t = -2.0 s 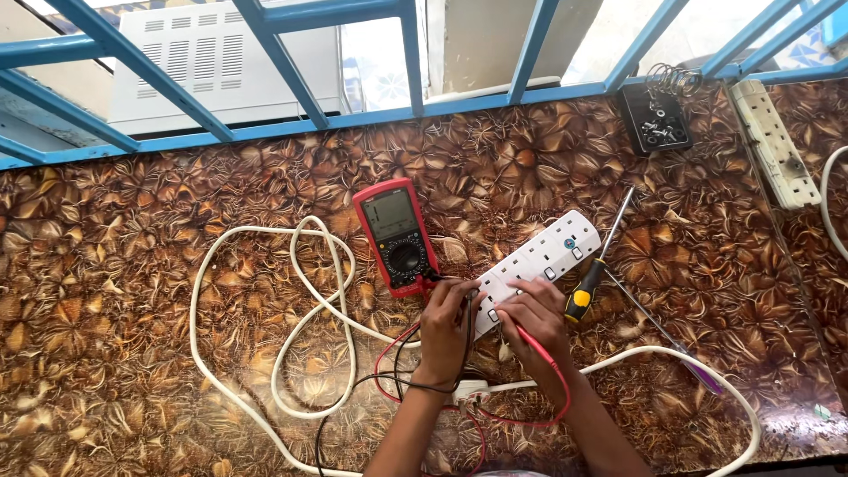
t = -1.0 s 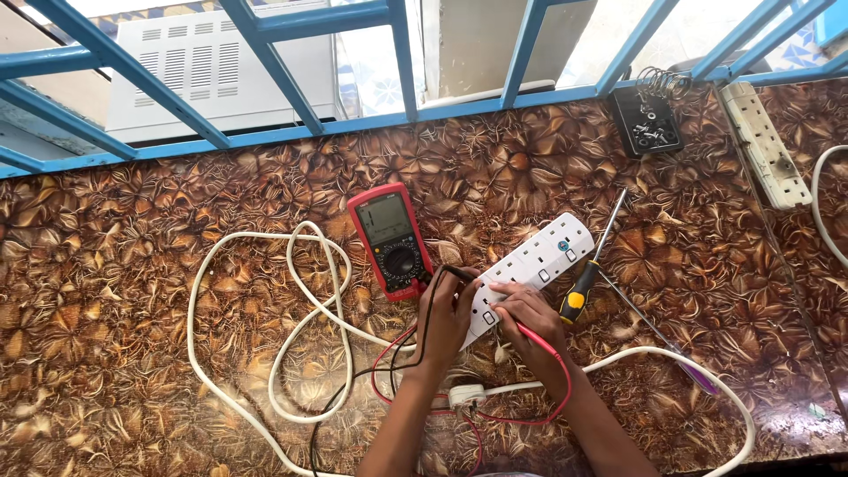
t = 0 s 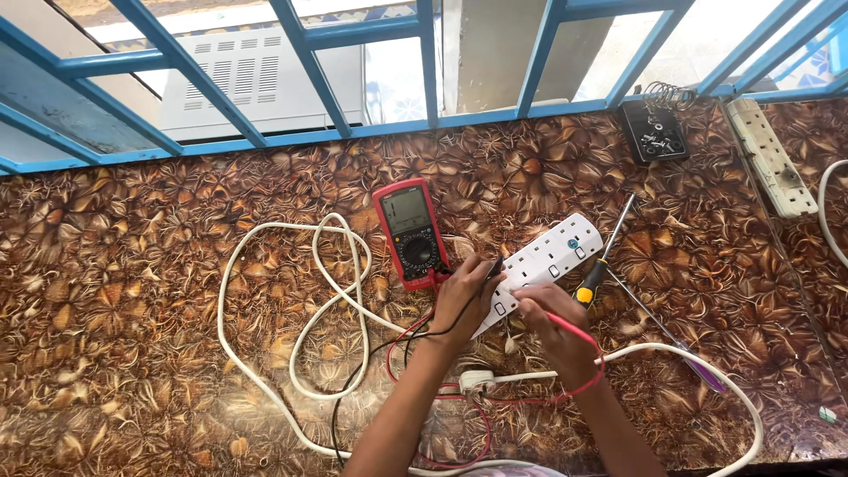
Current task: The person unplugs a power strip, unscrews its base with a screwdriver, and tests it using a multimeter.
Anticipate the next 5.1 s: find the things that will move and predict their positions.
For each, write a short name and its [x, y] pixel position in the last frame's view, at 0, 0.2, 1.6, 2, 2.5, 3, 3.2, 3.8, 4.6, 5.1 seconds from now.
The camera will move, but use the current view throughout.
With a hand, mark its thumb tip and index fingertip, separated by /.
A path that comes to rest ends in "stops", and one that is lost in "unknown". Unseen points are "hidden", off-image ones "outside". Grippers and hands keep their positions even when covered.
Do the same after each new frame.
red multimeter probe: [563, 323] [555, 358] [526, 395] stops
left hand: [503, 276]/[492, 279] [503, 281]/[500, 267] [486, 395]/[474, 356] [485, 395]/[475, 354] [483, 393]/[473, 352] [483, 394]/[473, 350] [482, 393]/[473, 350] [469, 360]/[475, 329] [508, 270]/[508, 276] [508, 273]/[506, 275]
right hand: [523, 303]/[513, 301] [524, 344]/[516, 328] [515, 387]/[498, 386] [513, 385]/[496, 386] [514, 387]/[498, 389] stops

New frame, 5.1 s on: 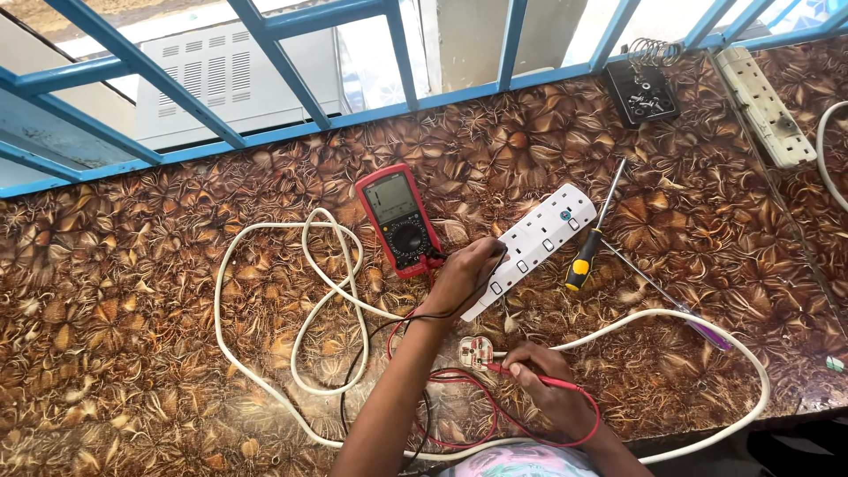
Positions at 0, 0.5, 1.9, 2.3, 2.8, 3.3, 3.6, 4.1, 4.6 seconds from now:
red multimeter probe: [526, 375] [526, 374] [525, 372] [531, 369] [527, 366] [533, 338] [522, 303] [508, 302] [518, 369]
black multimeter probe: [498, 252] [497, 248] [500, 241] [499, 242] [485, 233] [487, 238] stops
right hand: [516, 368]/[506, 373] [517, 367]/[507, 372] [514, 365]/[505, 370] [520, 361]/[511, 364] [517, 358]/[509, 363] [532, 352]/[523, 327] [518, 326]/[504, 295] [504, 326]/[493, 296] [520, 370]/[516, 367]

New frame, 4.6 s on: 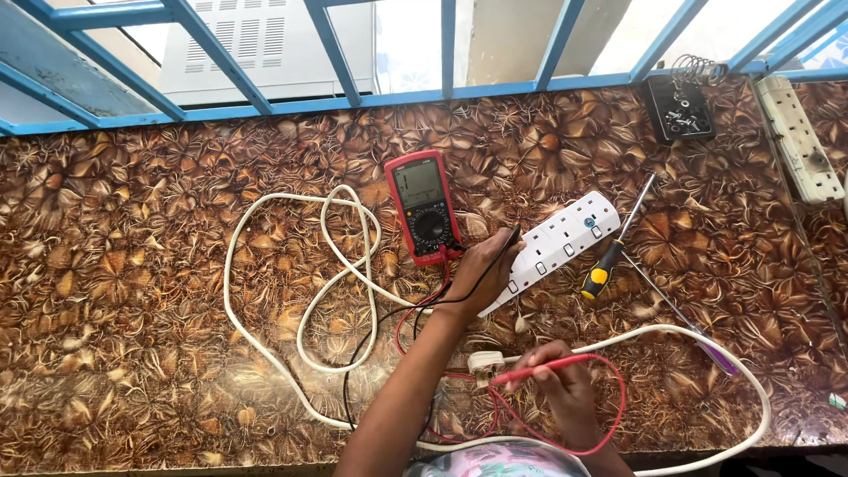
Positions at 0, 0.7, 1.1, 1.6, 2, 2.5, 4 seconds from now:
white three-pin plug: [485, 362] [480, 344] stops
red multimeter probe: [533, 370] [523, 336] [534, 348] [535, 352] [535, 353] [537, 357] [541, 357]
right hand: [535, 371]/[530, 367] [506, 343]/[508, 333] [511, 345]/[518, 342] [513, 349]/[522, 348] [513, 351]/[521, 350] [512, 360]/[520, 358] [515, 358]/[522, 359]

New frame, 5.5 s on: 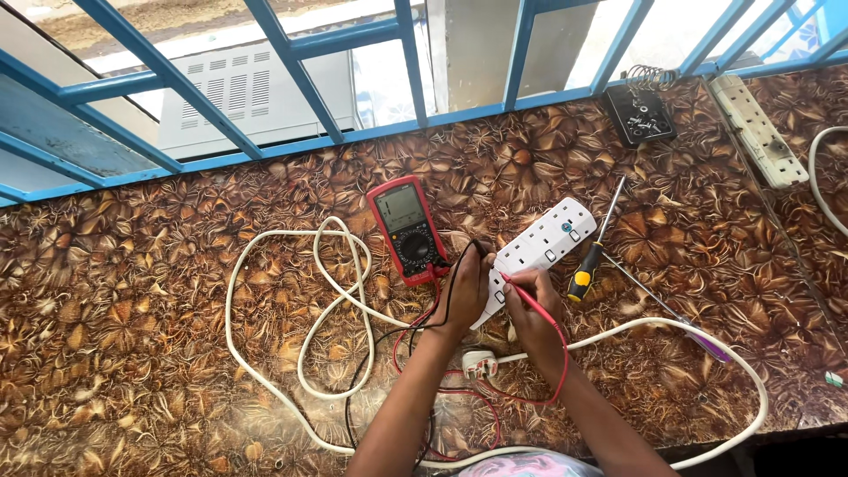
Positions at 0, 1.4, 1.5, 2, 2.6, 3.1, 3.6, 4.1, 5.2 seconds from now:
white three-pin plug: [478, 363] [472, 370] [472, 369] [484, 373] [500, 350] stops
red multimeter probe: [526, 297] [512, 381] [512, 380] [517, 372] [538, 359] [564, 370] [561, 371] stops
black multimeter probe: [480, 249] [487, 253] [485, 254] [492, 262] [491, 269] stops
left hand: [488, 256]/[493, 253] [494, 261]/[486, 270] [494, 262]/[488, 268] [502, 267]/[492, 266] [502, 357]/[499, 331] [504, 360]/[495, 331] [505, 361]/[495, 333] [504, 360]/[496, 332] [509, 367]/[496, 332]
right hand: [509, 285]/[513, 284] [490, 375]/[478, 365] [490, 372]/[479, 362] [494, 362]/[487, 352] [514, 344]/[510, 334] [545, 355]/[533, 335] [529, 368]/[522, 364] [527, 369]/[520, 366] [527, 359]/[519, 354]

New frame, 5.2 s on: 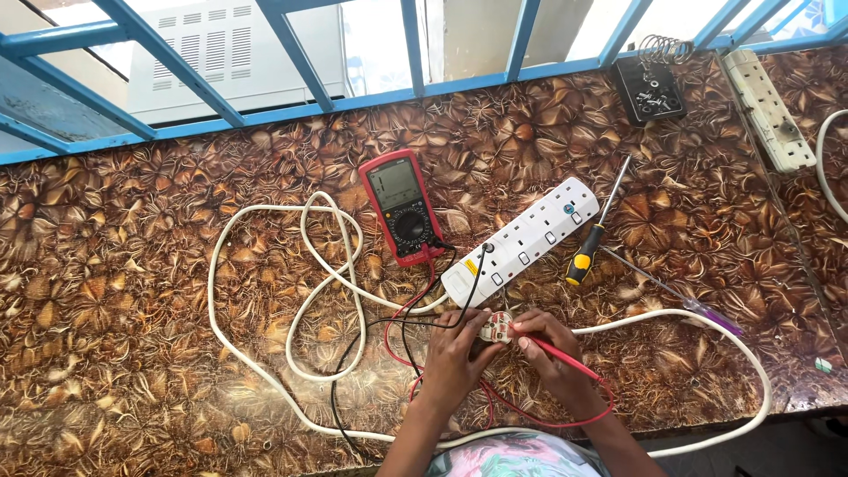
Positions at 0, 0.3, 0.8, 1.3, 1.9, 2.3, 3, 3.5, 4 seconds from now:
red multimeter probe: [553, 351] [551, 350] [560, 348] [557, 304] [552, 290] [571, 326] [589, 403] [480, 401] [509, 430]
black multimeter probe: [488, 248] [488, 248] [488, 248] [472, 233] [473, 236] [452, 240] [413, 325] [364, 329] [363, 373]
left hand: [504, 348]/[491, 312] [504, 348]/[490, 312] [488, 289]/[477, 262] [484, 235]/[484, 243] [483, 244]/[485, 244] [461, 246]/[471, 242] [418, 344]/[416, 363] [370, 343]/[353, 318] [379, 322]/[366, 301]
right hand: [523, 340]/[515, 335] [522, 340]/[515, 334] [523, 339]/[517, 335] [521, 338]/[515, 334] [522, 339]/[514, 331] [522, 338]/[516, 333] [513, 374]/[507, 362] [478, 402]/[487, 394] [503, 388]/[497, 380]

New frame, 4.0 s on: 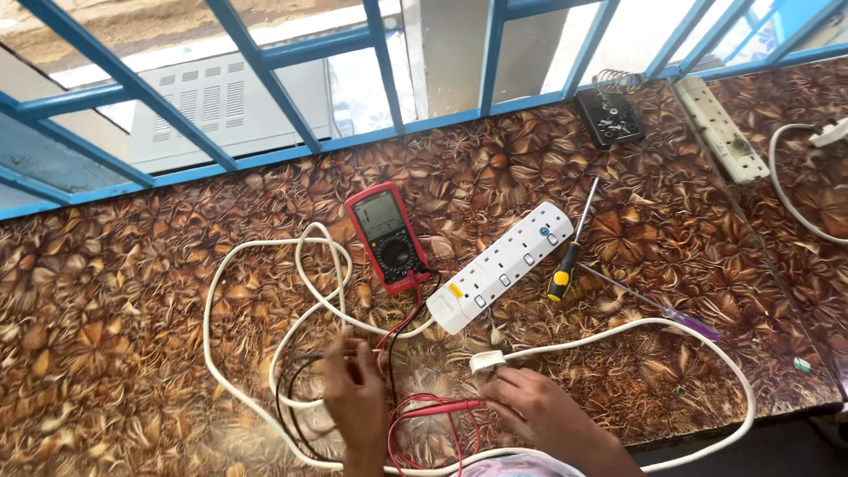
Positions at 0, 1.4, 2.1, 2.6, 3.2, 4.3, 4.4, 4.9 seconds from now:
white power strip with switches: [500, 268] [391, 231] [375, 260] [404, 258] [414, 260] [405, 273] [397, 274] [397, 276]
purple-handled screwdriver: [662, 310] [665, 311] [546, 380] [520, 395] [527, 397] [522, 419] [529, 431] [524, 407]
left hand: [367, 349]/[354, 329] [388, 303]/[386, 251] [351, 308]/[397, 275] [383, 311]/[417, 283] [399, 315]/[401, 283] [388, 322]/[433, 294] [380, 323]/[423, 290] [385, 328]/[433, 304]
right hand: [489, 407]/[483, 399] [679, 337]/[698, 331] [597, 398]/[601, 381] [554, 415]/[559, 397] [563, 439]/[542, 397] [542, 447]/[540, 440] [558, 453]/[543, 454] [562, 431]/[531, 401]

